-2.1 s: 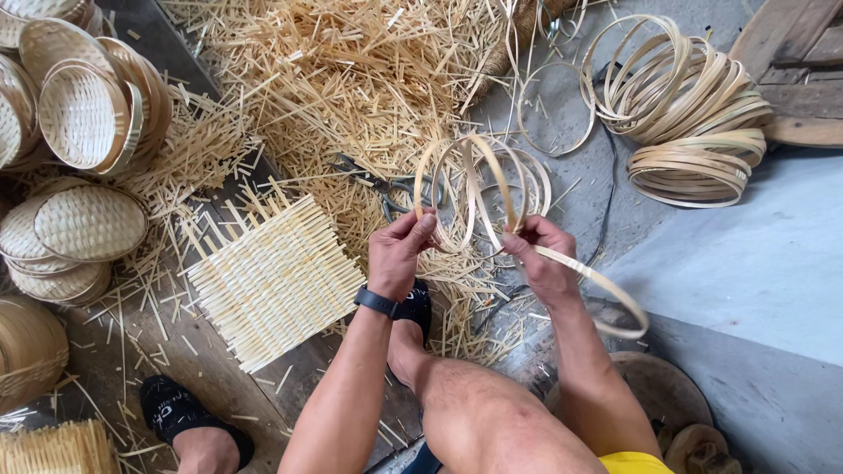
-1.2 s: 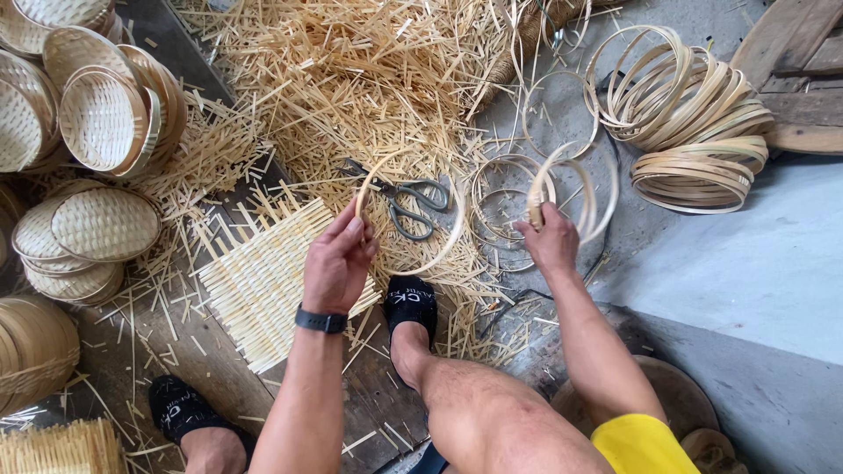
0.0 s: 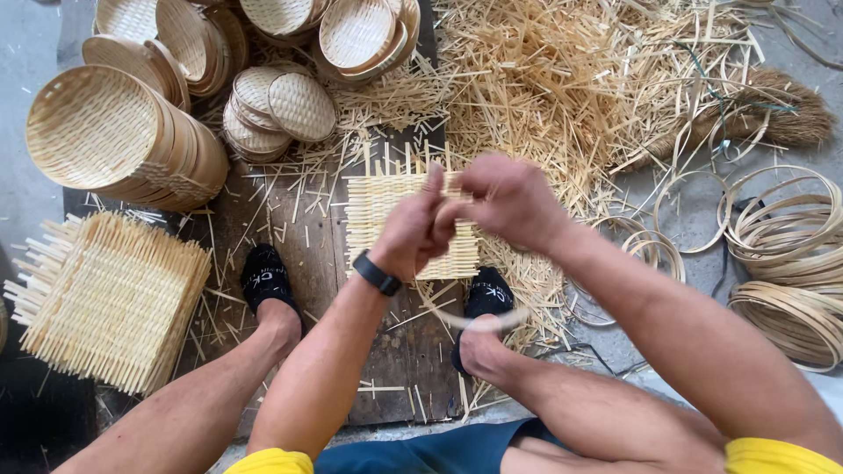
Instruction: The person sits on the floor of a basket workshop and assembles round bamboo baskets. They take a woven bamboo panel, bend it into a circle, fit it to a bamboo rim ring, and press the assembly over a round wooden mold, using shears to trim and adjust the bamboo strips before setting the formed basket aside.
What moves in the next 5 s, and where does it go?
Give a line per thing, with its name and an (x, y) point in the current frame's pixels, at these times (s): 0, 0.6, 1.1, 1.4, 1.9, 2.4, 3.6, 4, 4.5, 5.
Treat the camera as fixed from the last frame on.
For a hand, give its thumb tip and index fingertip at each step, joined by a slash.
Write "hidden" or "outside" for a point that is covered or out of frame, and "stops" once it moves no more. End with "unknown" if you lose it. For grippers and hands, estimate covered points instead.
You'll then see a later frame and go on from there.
round bamboo rim ring: (470, 270) (421, 234) (410, 214) (407, 210) (407, 218) (411, 219) (414, 217) (424, 206) (427, 207) (430, 210)
woven bamboo panel: (408, 226) (408, 226) (408, 226) (408, 226) (408, 226) (408, 226) (416, 211) (427, 208) stops
left hand: (420, 167)/(445, 207) (369, 165)/(355, 190) (339, 174)/(349, 201) (338, 174)/(350, 195) (361, 209)/(356, 206) (369, 211)/(361, 206) (385, 189)/(373, 177) (419, 166)/(418, 162) (423, 160)/(421, 162) (437, 178)/(426, 166)
right hand: (445, 201)/(464, 193) (465, 171)/(481, 205) (480, 173)/(478, 209) (479, 177)/(467, 203) (448, 210)/(452, 201) (453, 209)/(457, 201) (412, 230)/(420, 180) (408, 238)/(399, 199) (429, 160)/(427, 157) (499, 127)/(483, 134)

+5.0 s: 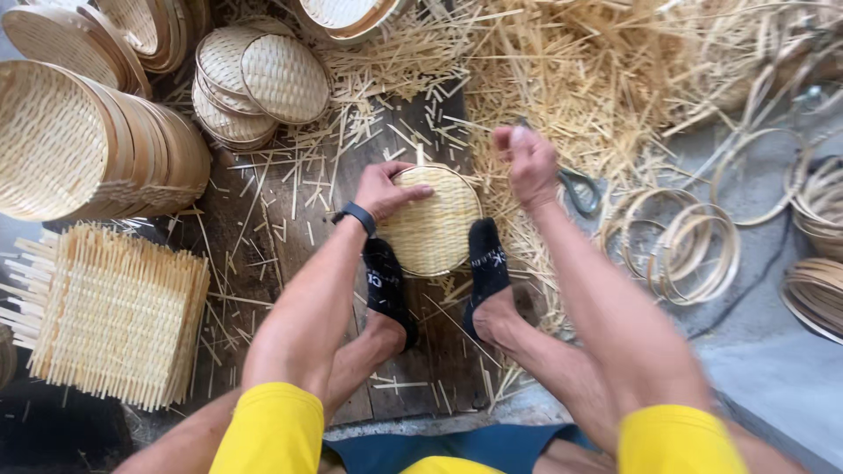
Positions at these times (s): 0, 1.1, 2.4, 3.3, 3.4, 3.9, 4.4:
metal shears: (569, 182) (602, 242) (564, 257) (520, 215) (506, 209) (502, 198) (508, 200)
left hand: (436, 182)/(423, 163) (470, 246)/(439, 190) (473, 244)/(442, 188) (469, 258)/(462, 195) (478, 245)/(446, 190) (466, 252)/(460, 194) (454, 267)/(470, 207)
right hand: (513, 117)/(491, 126) (633, 271)/(640, 261) (578, 268)/(577, 258) (525, 237)/(550, 213) (516, 228)/(543, 208) (531, 203)/(544, 197) (535, 198)/(544, 195)

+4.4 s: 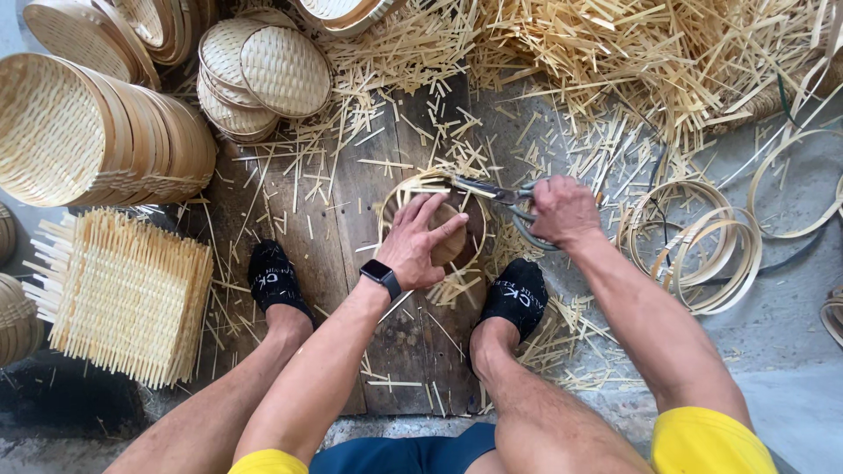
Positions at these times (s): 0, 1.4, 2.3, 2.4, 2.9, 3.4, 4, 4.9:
metal shears: (511, 200) (523, 204) (507, 202) (512, 202) (511, 202) (506, 200) (502, 198) (563, 176)
left hand: (444, 269)/(461, 208) (448, 262)/(453, 208) (442, 260)/(437, 197) (436, 263)/(441, 202) (457, 247)/(417, 185) (450, 258)/(448, 199) (447, 264)/(460, 206) (441, 185)/(430, 179)
right hand: (539, 200)/(548, 197) (539, 207)/(558, 208) (533, 203)/(545, 199) (535, 206)/(548, 200) (528, 213)/(547, 202) (522, 214)/(543, 197) (529, 212)/(541, 195) (476, 219)/(478, 217)

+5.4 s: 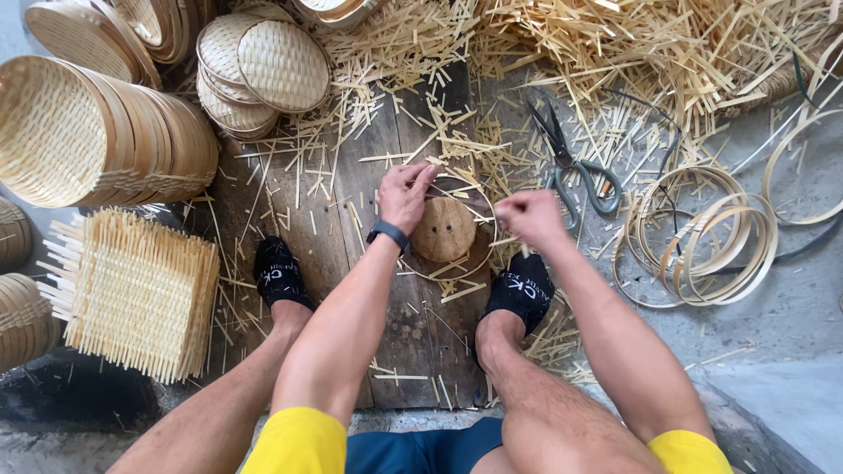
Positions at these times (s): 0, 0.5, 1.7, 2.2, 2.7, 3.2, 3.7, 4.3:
round bamboo rim ring: (444, 224) (447, 229) (440, 204) (388, 210) (371, 170) outside (18, 112) (14, 131)
woven bamboo panel: hidden hidden (437, 204) (388, 210) (371, 170) outside (18, 112) (14, 131)
round wooden mold: (444, 228) (447, 228) (462, 213) (514, 224) (484, 224) (429, 201) (432, 198) (418, 186)
woven bamboo panel: (129, 292) (129, 292) (129, 292) (129, 292) (129, 292) (129, 292) (129, 292) (114, 276)
left hand: (428, 161)/(424, 162) (405, 220)/(398, 220) (423, 224)/(419, 195) (335, 165)/(341, 206) (406, 217)/(411, 201) (63, 143)/(78, 139) (92, 168)/(105, 146) (190, 278)/(170, 274)
right hand: (501, 208)/(497, 207) (481, 230)/(482, 229) (441, 237)/(486, 194) (547, 231)/(517, 216) (501, 241)/(497, 223) (502, 206)/(483, 223) (495, 213)/(479, 228) (459, 221)/(452, 231)

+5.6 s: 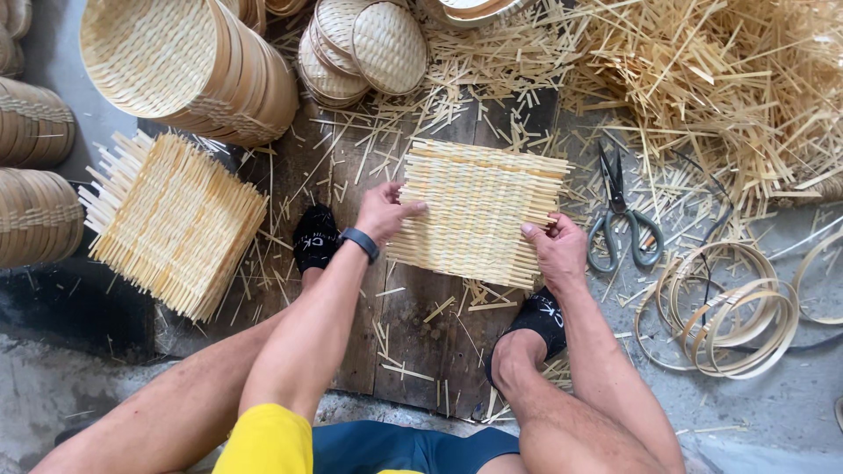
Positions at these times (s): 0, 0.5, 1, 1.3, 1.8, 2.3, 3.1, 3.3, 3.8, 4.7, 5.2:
round bamboo rim ring: hidden hidden hidden (757, 337) (716, 331) (555, 259) (490, 212) (474, 212) (474, 215) (465, 224) (476, 234)
left hand: (427, 203)/(407, 183) (453, 250)/(477, 197) (450, 266)/(482, 236) (451, 286)/(480, 242) (541, 207)/(533, 222) (473, 189)/(494, 210) (422, 167)/(424, 162) (424, 184)/(421, 169) (427, 196)/(420, 184) (423, 204)/(421, 194) (466, 190)/(468, 172)
right hand: (524, 227)/(531, 215) (526, 230)/(533, 219) (569, 248)/(589, 237) (705, 332)/(736, 339) (674, 334)/(673, 332) (682, 222)/(636, 251) (567, 213)/(568, 203) (533, 212)/(536, 206) (529, 215)/(535, 207) (515, 218)/(523, 212) (432, 295)/(443, 228)

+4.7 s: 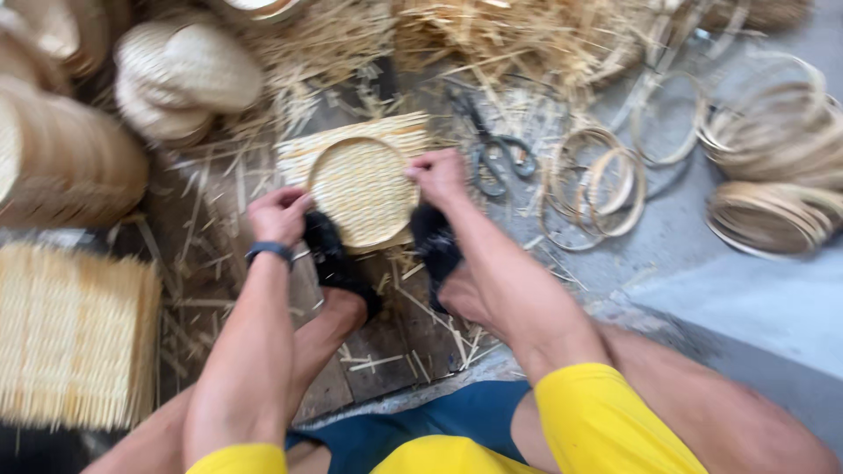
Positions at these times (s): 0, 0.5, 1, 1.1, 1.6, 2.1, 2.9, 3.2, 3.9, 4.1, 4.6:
metal shears: (487, 142) (487, 142) (487, 142) (487, 142) (487, 142) (487, 142) (487, 133) (486, 153) (447, 170) (437, 164) (434, 166)
woven bamboo panel: (358, 182) (374, 174) (376, 178) (375, 177) (368, 179) (363, 184) (369, 184) (373, 183) (377, 194) stops
round bamboo rim ring: (361, 192) (371, 194) (370, 192) (368, 192) (368, 184) (364, 185) (366, 185) (370, 182) (374, 193) stops
left hand: (314, 190)/(308, 183) (342, 158)/(337, 142) (353, 141)/(351, 129) (351, 142)/(349, 129) (354, 131)/(354, 132) (372, 148)/(354, 131) (404, 188)/(347, 157) (398, 204)/(370, 150) (403, 204)/(359, 158) (404, 207)/(367, 156) (398, 221)/(383, 159)
right hand: (401, 169)/(405, 161) (358, 265)/(340, 202) (350, 246)/(338, 203) (342, 237)/(331, 202) (361, 133)/(353, 122) (391, 80)/(390, 108) (488, 172)/(509, 138) (482, 184)/(475, 173) (468, 182)/(475, 167) (454, 180)/(472, 160) (458, 168)/(470, 162)

